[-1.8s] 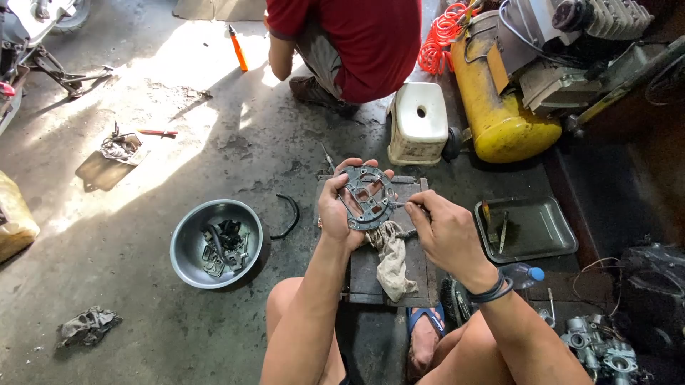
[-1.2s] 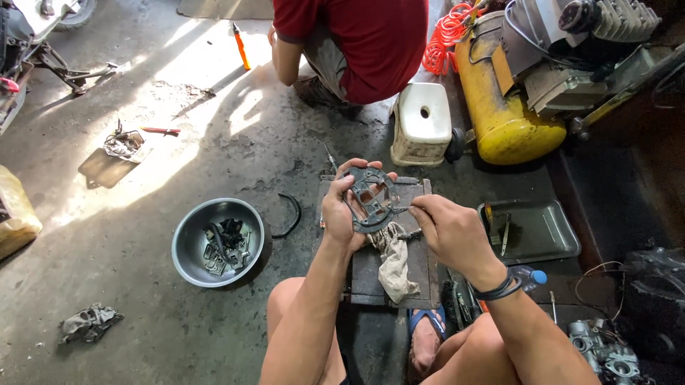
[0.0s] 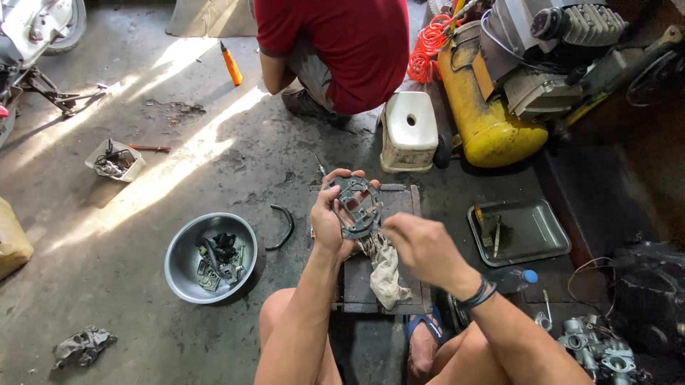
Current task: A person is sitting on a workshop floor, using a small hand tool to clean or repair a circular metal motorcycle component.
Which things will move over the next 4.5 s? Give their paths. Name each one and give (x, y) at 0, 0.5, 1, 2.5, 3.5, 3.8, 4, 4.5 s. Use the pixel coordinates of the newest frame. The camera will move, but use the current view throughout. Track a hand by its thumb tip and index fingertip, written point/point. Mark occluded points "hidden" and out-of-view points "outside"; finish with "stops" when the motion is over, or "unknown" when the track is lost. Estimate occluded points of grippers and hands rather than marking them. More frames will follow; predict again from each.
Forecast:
round slotted metal plate: (354, 207) (353, 204) (338, 198) (351, 220) (334, 205) (340, 204) (329, 186) outside
small thin metal pick: (378, 228) (374, 227) (403, 192) (378, 216) hidden hidden hidden hidden
left hand: (336, 187)/(344, 172) (330, 185)/(338, 171) (315, 181)/(320, 171) (332, 200)/(338, 186) (315, 188)/(330, 176) (313, 177)/(333, 170) (295, 152)/(327, 148) outside
right hand: (385, 230)/(381, 231) (382, 229)/(383, 230) (409, 209)/(410, 198) (388, 213)/(389, 207) (377, 165)/(375, 170) (408, 193)/(404, 185) (453, 155)/(438, 168) outside

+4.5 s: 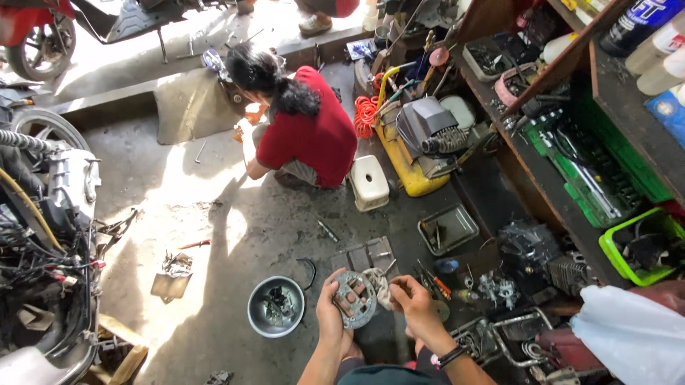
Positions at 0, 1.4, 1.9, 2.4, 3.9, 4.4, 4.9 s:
round slotted metal plate: (353, 299) (399, 284) (407, 283) (414, 290) (555, 342) (561, 332) outside
left hand: (334, 287)/(342, 270) (257, 110)/(266, 95) (291, 116)/(297, 106) (412, 88)/(422, 81) (555, 335)/(551, 334) (560, 326)/(557, 325) outside
right hand: (394, 288)/(389, 288) (430, 276)/(422, 280) (438, 277)/(430, 280) (444, 287)/(439, 291) outside/(602, 378) (632, 364)/(623, 350) outside

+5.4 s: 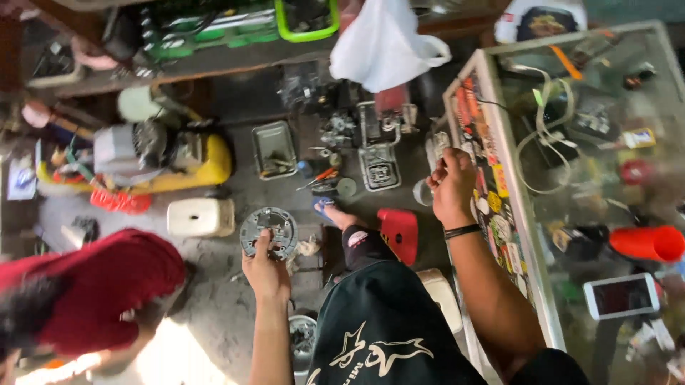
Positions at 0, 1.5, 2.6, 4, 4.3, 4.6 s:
round slotted metal plate: (269, 234) (73, 353) outside outside outside outside
left hand: (264, 225)/(258, 236) (63, 364)/(63, 366) outside outside outside (4, 204)/(5, 203)
right hand: (447, 146)/(448, 153) (44, 157)/(46, 158) outside outside outside outside/(2, 188)

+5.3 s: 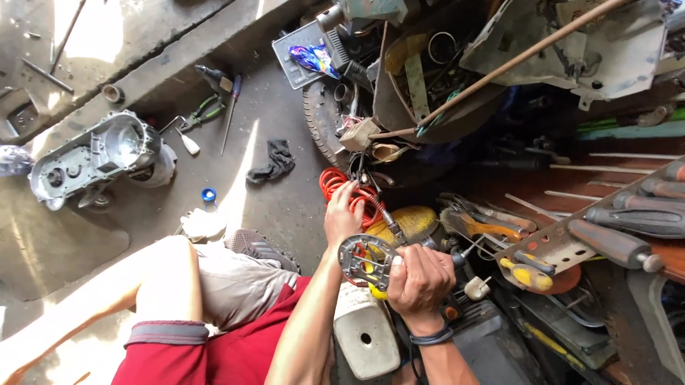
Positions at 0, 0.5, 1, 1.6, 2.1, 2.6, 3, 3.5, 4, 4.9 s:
round slotted metal plate: (368, 263) (372, 256) (372, 253) (370, 251) (369, 255) (370, 257) (368, 256) (361, 252) (364, 237) outside
left hand: (362, 204)/(355, 183) (359, 203)/(357, 195) (352, 193)/(352, 193) (351, 194)/(346, 186) (350, 198)/(353, 185) (327, 210)/(332, 221) (314, 245)/(315, 240) (297, 283)/(303, 280) (260, 344)/(261, 323) outside
right hand: (399, 261)/(397, 257) (397, 259)/(397, 255) (399, 257)/(397, 255) (397, 257)/(397, 256) (396, 259)/(395, 255) (398, 260)/(394, 257) (391, 263)/(390, 259) (390, 258)/(391, 252) (394, 252)/(398, 245) outside

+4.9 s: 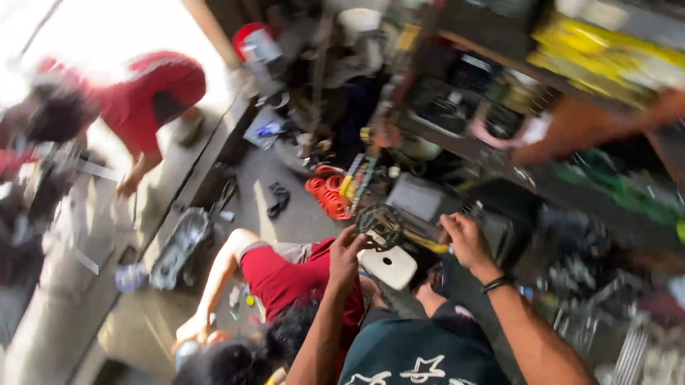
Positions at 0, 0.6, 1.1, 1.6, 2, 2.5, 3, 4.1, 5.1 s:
round slotted metal plate: (379, 227) (559, 279) (527, 258) (417, 208) (397, 180) (387, 193) (414, 184) outside outside
small thin metal pick: hidden (572, 300) (576, 281) (473, 248) hidden hidden hidden outside outside
left hand: (363, 237)/(361, 226) (547, 281)/(543, 269) (511, 259)/(504, 248) (407, 219)/(398, 211) (390, 191)/(382, 186) (380, 207)/(375, 202) (404, 200)/(399, 193) outside outside
right hand: (444, 216)/(440, 227) (592, 302)/(581, 302) (577, 294)/(571, 296) (476, 254)/(474, 251) (438, 127)/(435, 127) (422, 112)/(419, 113) (471, 137)/(469, 132) outside outside

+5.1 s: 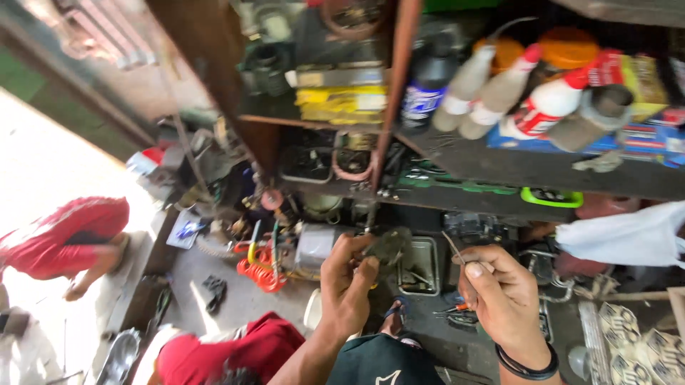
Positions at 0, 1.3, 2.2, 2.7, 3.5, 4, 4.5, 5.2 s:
round slotted metal plate: (385, 249) (374, 309) (358, 288) (351, 283) (274, 299) (255, 294) (268, 292) (277, 306)
small thin metal pick: (454, 249) (390, 303) (386, 281) (373, 286) hidden hidden outside hidden
long slim metal file: hidden hidden hidden hidden outside outside outside (275, 282)
left hand: (373, 265)/(379, 245) (357, 311)/(360, 302) (314, 315)/(339, 241) (307, 280)/(336, 241) (210, 304)/(247, 265) (186, 300)/(225, 258) (216, 291)/(238, 260) (242, 289)/(250, 279)
right hand: (473, 269)/(461, 257) (401, 316)/(397, 307) (394, 286)/(383, 282) (381, 293)/(372, 285) outside outside (347, 0)/outside (289, 280)/(285, 281)

